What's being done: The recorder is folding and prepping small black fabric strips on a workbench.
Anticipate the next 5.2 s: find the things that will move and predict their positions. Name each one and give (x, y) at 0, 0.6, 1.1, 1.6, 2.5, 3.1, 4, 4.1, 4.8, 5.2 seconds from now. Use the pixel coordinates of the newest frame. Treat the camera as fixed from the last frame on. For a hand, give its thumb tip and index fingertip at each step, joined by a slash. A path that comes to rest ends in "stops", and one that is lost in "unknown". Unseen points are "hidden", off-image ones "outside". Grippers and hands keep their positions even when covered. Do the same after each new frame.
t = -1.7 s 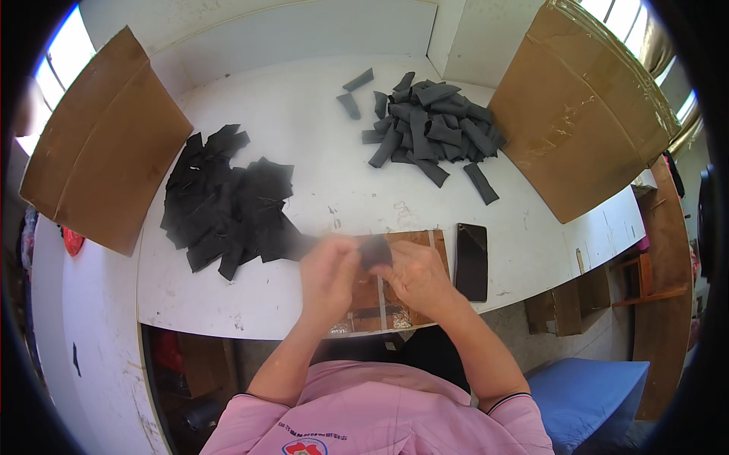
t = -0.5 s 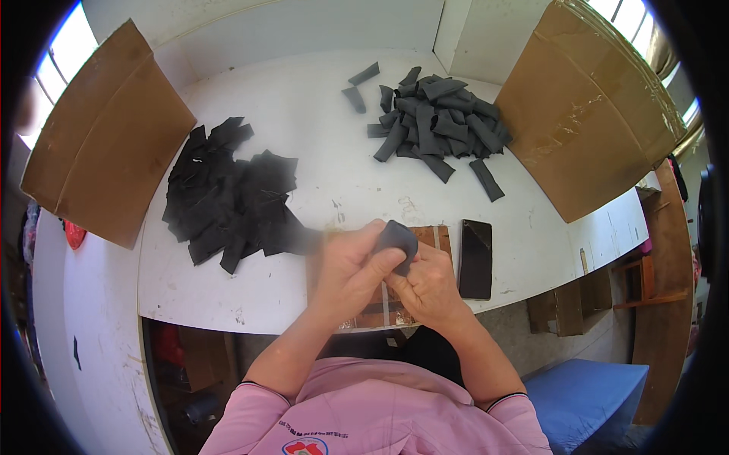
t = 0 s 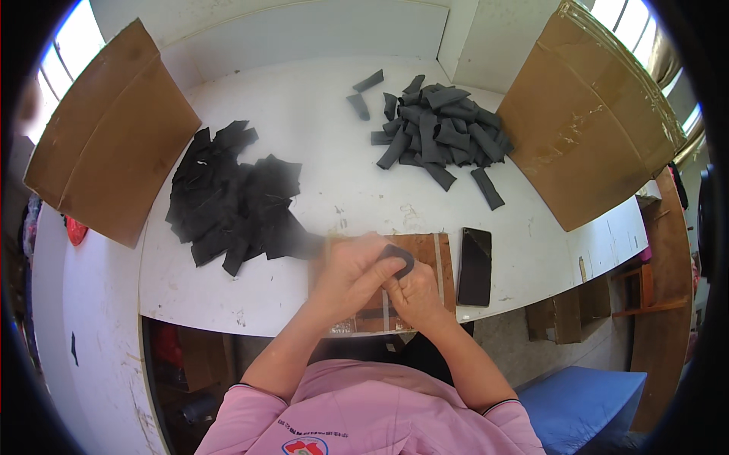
black fabric strip: (395, 259) (375, 253) (445, 195) hidden hidden hidden hidden hidden hidden hidden
black fabric strip: (303, 243) (303, 243) (303, 243) (291, 229) (291, 237) (385, 364) (393, 319) (398, 311) (385, 299) (397, 363)
left hand: (404, 264)/(403, 255) (347, 239)/(360, 239) (296, 234)/(301, 237) (317, 252)/(312, 249) (301, 265)/(301, 260) (375, 357)/(370, 355) (376, 333)/(374, 331) (381, 330)/(377, 329) (366, 311)/(366, 292) (392, 376)/(411, 341)
right hand: (380, 273)/(382, 268) (371, 273)/(387, 275) (419, 213)/(410, 235) (409, 283)/(389, 308) (377, 335)/(382, 337) (395, 362)/(396, 347) (393, 331)/(405, 313) (386, 339)/(398, 318) (390, 323)/(388, 326) (408, 329)/(400, 333)

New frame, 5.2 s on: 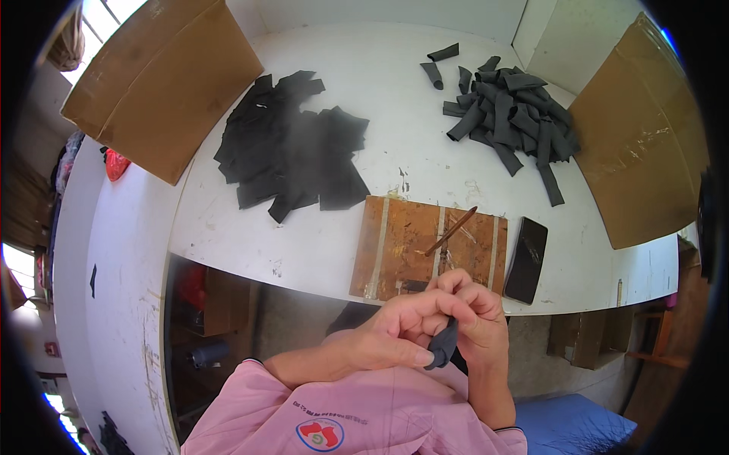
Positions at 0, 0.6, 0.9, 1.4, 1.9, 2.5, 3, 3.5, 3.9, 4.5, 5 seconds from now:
black fabric strip: (443, 342) (448, 225) (439, 230) (433, 232) (432, 233) (452, 244) (428, 238) (491, 198) (529, 172) stops
black fabric strip: hidden hidden hidden hidden hidden hidden hidden hidden (320, 188) (352, 218) (428, 326)
left hand: (438, 356)/(465, 321) (426, 207)/(456, 177) (421, 212)/(443, 195) (436, 223)/(436, 189) (438, 227)/(436, 219) (465, 228)/(471, 212) (415, 196)/(424, 204) (350, 203)/(342, 192) (321, 198)/(317, 192) (337, 229)/(335, 226) (408, 297)/(415, 289)
right hand: (464, 307)/(453, 310) (484, 189)/(476, 214) (460, 216)/(460, 232) (452, 221)/(446, 233) (435, 249)/(449, 239) (440, 248)/(444, 238) (426, 252)/(445, 255) (521, 197)/(496, 211) (422, 283)/(422, 289) (399, 295)/(409, 290) (429, 321)/(434, 317)

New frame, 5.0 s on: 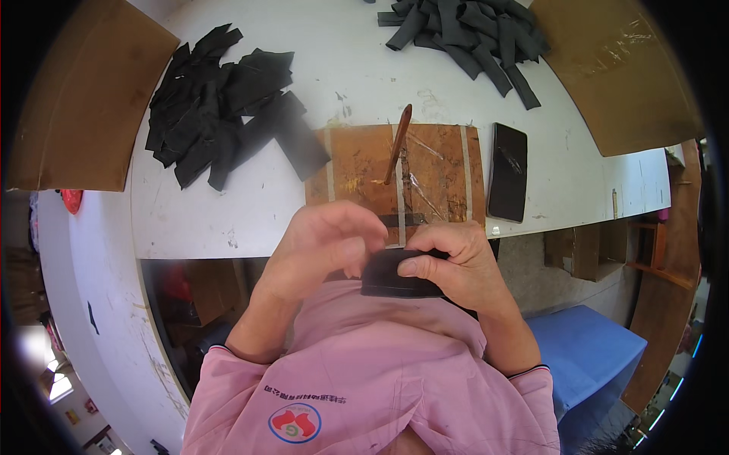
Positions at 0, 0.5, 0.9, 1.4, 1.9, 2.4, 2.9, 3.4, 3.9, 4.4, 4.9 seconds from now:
black fabric strip: (401, 274) (413, 278) (408, 279) (401, 261) (416, 198) (348, 197) (314, 194) (296, 217) (294, 213) (379, 255) (419, 220)
left hand: (367, 247)/(374, 234) (390, 273)/(393, 260) (380, 271)/(389, 263) (382, 260)/(381, 254) (412, 232)/(410, 225) (347, 239)/(340, 217) (312, 226)/(302, 211) (308, 245)/(277, 217) (290, 239)/(270, 227) (373, 290)/(367, 229) (401, 215)/(406, 193)
right hand: (401, 268)/(407, 261) (417, 266)/(414, 264) (409, 269)/(410, 270) (397, 267)/(403, 255) (424, 219)/(421, 212) (375, 205)/(372, 193) (345, 213)/(335, 196) (316, 230)/(310, 224) (317, 207)/(317, 210) (383, 225)/(385, 229) (442, 206)/(450, 208)

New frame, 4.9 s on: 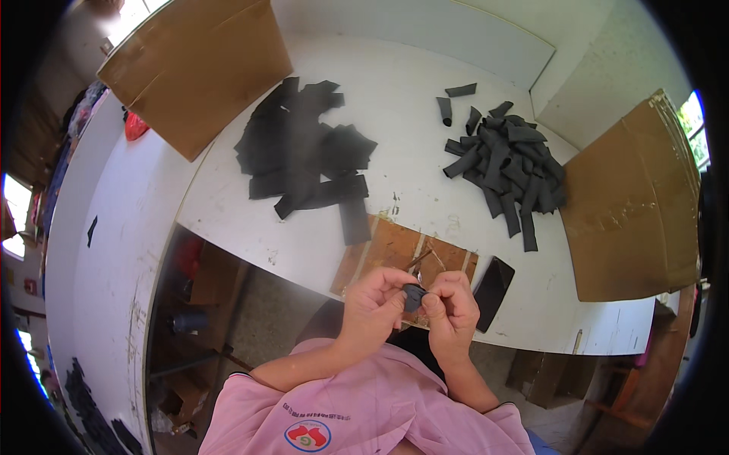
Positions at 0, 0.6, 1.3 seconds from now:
black fabric strip: (412, 298) (405, 250) (413, 270)
left hand: (404, 291)/(411, 280) (386, 236)/(402, 224) (404, 259)/(409, 243)
right hand: (428, 295)/(432, 297) (420, 242)/(420, 259) (415, 253)/(414, 265)

